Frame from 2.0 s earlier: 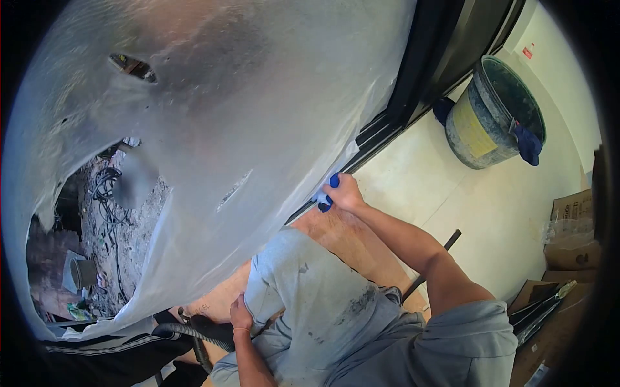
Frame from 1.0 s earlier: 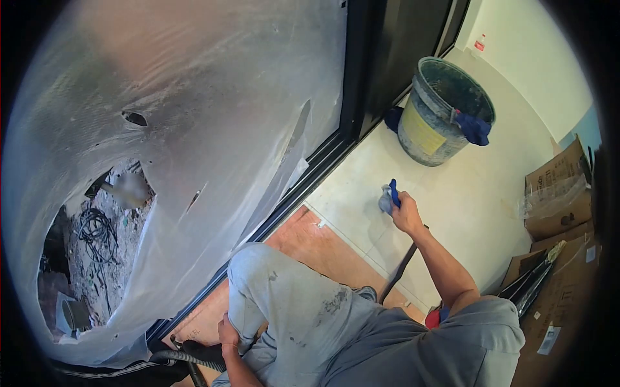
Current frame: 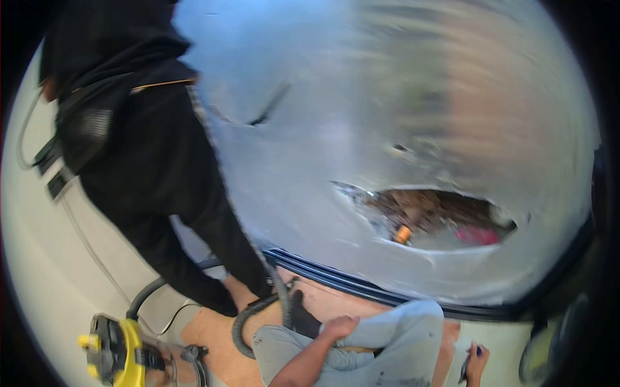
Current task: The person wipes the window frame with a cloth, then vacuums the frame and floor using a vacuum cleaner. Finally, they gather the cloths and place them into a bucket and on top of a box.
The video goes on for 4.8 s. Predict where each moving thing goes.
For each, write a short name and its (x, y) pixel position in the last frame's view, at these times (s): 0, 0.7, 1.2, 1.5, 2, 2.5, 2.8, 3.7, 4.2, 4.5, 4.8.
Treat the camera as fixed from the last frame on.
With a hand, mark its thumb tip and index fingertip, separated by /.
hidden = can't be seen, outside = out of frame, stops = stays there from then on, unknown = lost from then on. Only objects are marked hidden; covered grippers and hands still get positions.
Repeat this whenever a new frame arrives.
blue, red and grey cloth: (471, 363) (461, 363) (461, 338) (458, 339) (414, 322) (349, 340) (367, 332) (414, 318) (547, 339) (550, 324) (559, 328)
left hand: (356, 318)/(349, 322) (359, 314)/(349, 322) (359, 315)/(352, 323) (361, 317)/(357, 322) (369, 321)/(367, 319) (325, 341)/(334, 340) (346, 334)/(353, 327) (411, 321)/(415, 330) (550, 336)/(552, 330) (569, 314)/(555, 319) unknown
right hand: (475, 343)/(472, 351) (466, 353)/(465, 354) (474, 323)/(465, 338) (464, 317)/(465, 326) (443, 311)/(429, 303) (359, 320)/(362, 315) (382, 316)/(376, 319) unknown

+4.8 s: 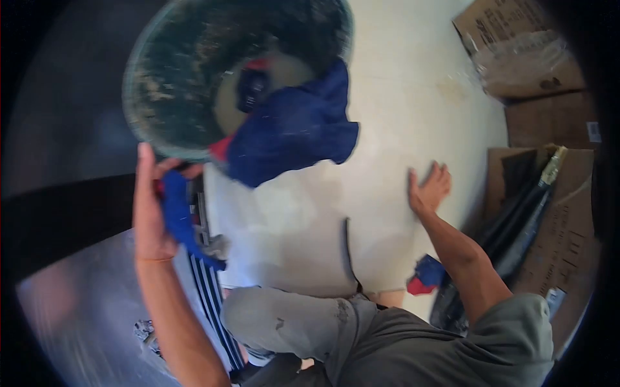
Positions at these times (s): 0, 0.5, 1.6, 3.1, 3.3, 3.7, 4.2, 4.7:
dark green bucket: (237, 77) (232, 101) (232, 90) outside outside outside stops
blue, red and grey cloth: (187, 221) (145, 201) (187, 231) outside outside outside (450, 29) (372, 11)
left hand: (145, 141)/(185, 154) (147, 130)/(156, 133) (177, 167)/(189, 191) outside outside outside (310, 58)/(305, 72) (229, 102)/(216, 112)
right hand: (413, 172)/(438, 163) (412, 173)/(437, 161) (322, 8)/(334, 25) outside outside (486, 26)/(481, 43) (429, 15)/(439, 39) (361, 7)/(381, 29)

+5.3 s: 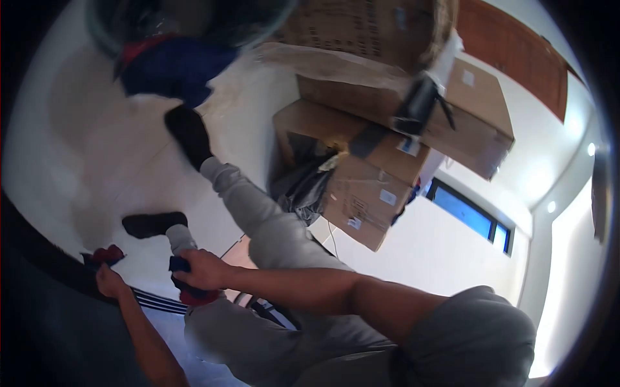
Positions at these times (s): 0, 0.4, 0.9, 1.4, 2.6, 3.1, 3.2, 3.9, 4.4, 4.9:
blue, red and grey cloth: (192, 282) (231, 312) (260, 289) (288, 275) (277, 274) (289, 285) (291, 288) (356, 318) (411, 335) (432, 311)
blue and red cloth: (104, 258) (283, 223) (404, 190) stops
blue and red cloth: (259, 214) (259, 214) (259, 214) (259, 214) (253, 207) (314, 264) (324, 270) (390, 225) stops
left hand: (103, 262)/(104, 267) (313, 249)/(316, 246) (424, 188)/(417, 186) (297, 268)/(286, 271) (287, 270)/(275, 267) (296, 289)/(285, 288) (298, 291)/(287, 290) (336, 376)/(326, 375) (424, 334)/(421, 323) (442, 305)/(440, 299)
right hand: (176, 271)/(182, 260) (211, 265)/(200, 269) (265, 253)/(247, 267) (291, 252)/(283, 257) (260, 218)/(254, 221) (325, 270)/(324, 274) (337, 276)/(335, 279) (300, 315)/(296, 314) (352, 314)/(346, 315) (426, 314)/(425, 306)

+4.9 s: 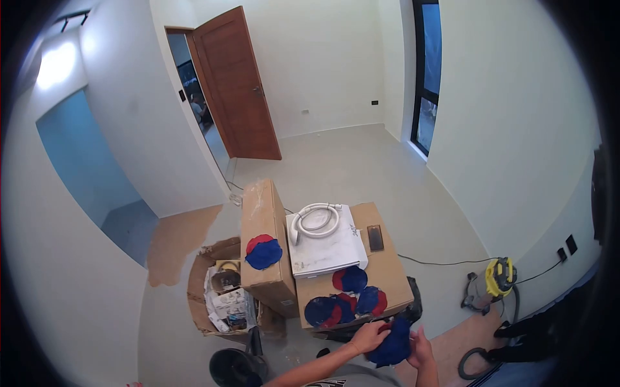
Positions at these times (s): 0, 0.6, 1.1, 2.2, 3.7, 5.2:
blue, red and grey cloth: (391, 342) (405, 360) (415, 331) outside (420, 355) (352, 313)
left hand: (389, 330)/(388, 326) (416, 333)/(420, 344) (414, 311)/(437, 313) (334, 352)/(330, 359) (362, 363)/(358, 363) (347, 292)/(343, 289)
right hand: (423, 328)/(405, 332) (420, 337)/(432, 319) (470, 356)/(486, 321) outside (434, 340)/(424, 343) outside

